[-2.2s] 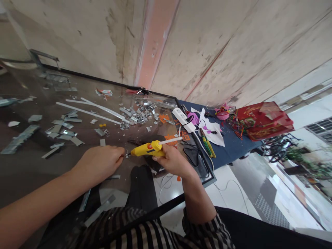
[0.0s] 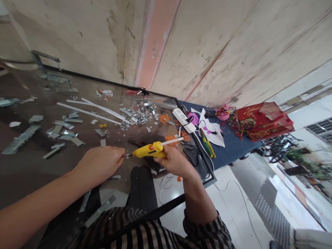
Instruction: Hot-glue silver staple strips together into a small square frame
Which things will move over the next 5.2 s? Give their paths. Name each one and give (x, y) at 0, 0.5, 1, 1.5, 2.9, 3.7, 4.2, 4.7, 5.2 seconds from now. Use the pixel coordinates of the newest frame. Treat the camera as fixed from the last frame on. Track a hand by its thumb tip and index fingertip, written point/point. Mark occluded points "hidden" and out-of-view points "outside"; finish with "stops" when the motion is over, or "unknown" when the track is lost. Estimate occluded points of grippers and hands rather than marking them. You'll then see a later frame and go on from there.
yellow hot glue gun: (150, 149) (150, 149) (150, 148) (150, 148) (169, 127) (168, 131) stops
small cross-shaped staple piece: (128, 156) (128, 156) (128, 156) (128, 156) (129, 157) (129, 157) (129, 157) (129, 155) (134, 151)
left hand: (120, 156)/(118, 162) (120, 156)/(119, 162) (120, 156)/(118, 162) (120, 156)/(118, 162) (99, 156)/(97, 157) (95, 155)/(93, 156) (116, 162)/(116, 161) (115, 161)/(114, 159) (108, 157)/(104, 156)
right hand: (155, 159)/(156, 156) (156, 159)/(156, 155) (154, 158)/(154, 154) (155, 158)/(154, 153) (168, 131)/(168, 135) (144, 154)/(144, 153) (132, 161)/(136, 159) (135, 157)/(135, 158) (138, 155)/(141, 156)

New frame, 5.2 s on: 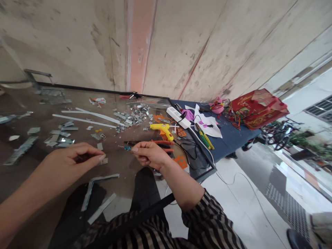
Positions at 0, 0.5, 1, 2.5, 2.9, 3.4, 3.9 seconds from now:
small cross-shaped staple piece: (127, 147) (124, 152) (120, 156) (120, 155) (120, 156) (127, 149) (127, 150)
left hand: (104, 156)/(101, 158) (107, 157)/(107, 153) (112, 158)/(110, 159) (111, 157)/(113, 158) (112, 158)/(113, 157) (102, 152)/(104, 149) (104, 154)/(107, 152)
right hand: (131, 150)/(136, 152) (129, 154)/(133, 155) (125, 154)/(127, 159) (125, 159)/(125, 158) (127, 156)/(127, 157) (132, 151)/(132, 151) (132, 150)/(133, 151)

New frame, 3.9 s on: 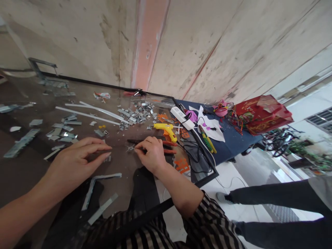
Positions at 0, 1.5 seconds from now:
small cross-shaped staple piece: (131, 149) (127, 156)
right hand: (136, 149)/(136, 150) (134, 168)/(129, 149)

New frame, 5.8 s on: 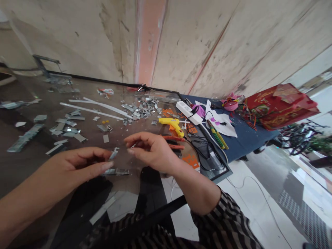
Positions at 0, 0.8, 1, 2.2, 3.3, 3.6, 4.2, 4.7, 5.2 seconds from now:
yellow hot glue gun: (172, 123) (171, 122) (171, 122) (137, 120) (134, 128) stops
L-shaped silver staple strip: (110, 168) (103, 168) (101, 168) hidden (98, 149) (98, 150) (91, 152) (90, 162) (88, 164)
right hand: (128, 151)/(125, 144) (179, 123)/(177, 119) (178, 129)/(177, 128) (146, 142)/(146, 132) (141, 139)/(137, 136) (141, 138)/(137, 135) stops

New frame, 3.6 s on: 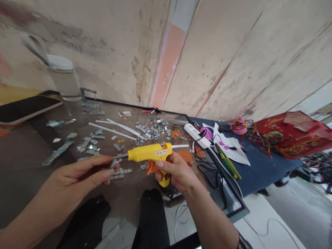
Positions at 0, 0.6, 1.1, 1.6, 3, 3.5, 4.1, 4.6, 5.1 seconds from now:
L-shaped silver staple strip: (115, 169) (110, 172) (109, 182) (107, 185) (101, 193) stops
left hand: (108, 172)/(110, 158) (109, 169)/(111, 161) (111, 169)/(114, 162) (109, 172)/(114, 165) (102, 177)/(112, 172) (109, 175)/(117, 171) (109, 175)/(118, 173) stops

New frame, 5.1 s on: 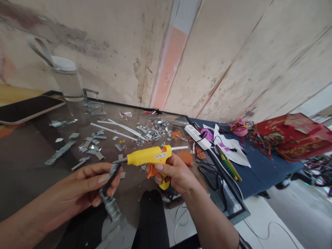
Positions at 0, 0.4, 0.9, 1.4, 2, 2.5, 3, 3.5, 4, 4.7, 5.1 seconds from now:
yellow hot glue gun: (151, 157) (151, 157) (152, 157) (152, 157) (155, 154) (154, 156) (156, 153) (153, 155) (152, 155) (148, 160) (147, 163)
L-shaped silver staple strip: (104, 192) (104, 192) (104, 192) (103, 190) (104, 189) (107, 189) (114, 177) (114, 176) stops
left hand: (113, 176)/(120, 174) (112, 175)/(120, 174) (112, 175)/(119, 173) (111, 174)/(117, 172) (114, 172)/(117, 170) (114, 173)/(117, 171) (114, 171)/(115, 161) (115, 167)/(114, 157) stops
right hand: (155, 166)/(152, 162) (155, 166)/(151, 163) (155, 165)/(151, 163) (156, 165)/(152, 161) (158, 164)/(155, 161) (157, 166)/(154, 161) (156, 163)/(158, 157) (152, 166)/(153, 159) (151, 166)/(153, 159) (147, 172)/(154, 159) (149, 173)/(152, 161)

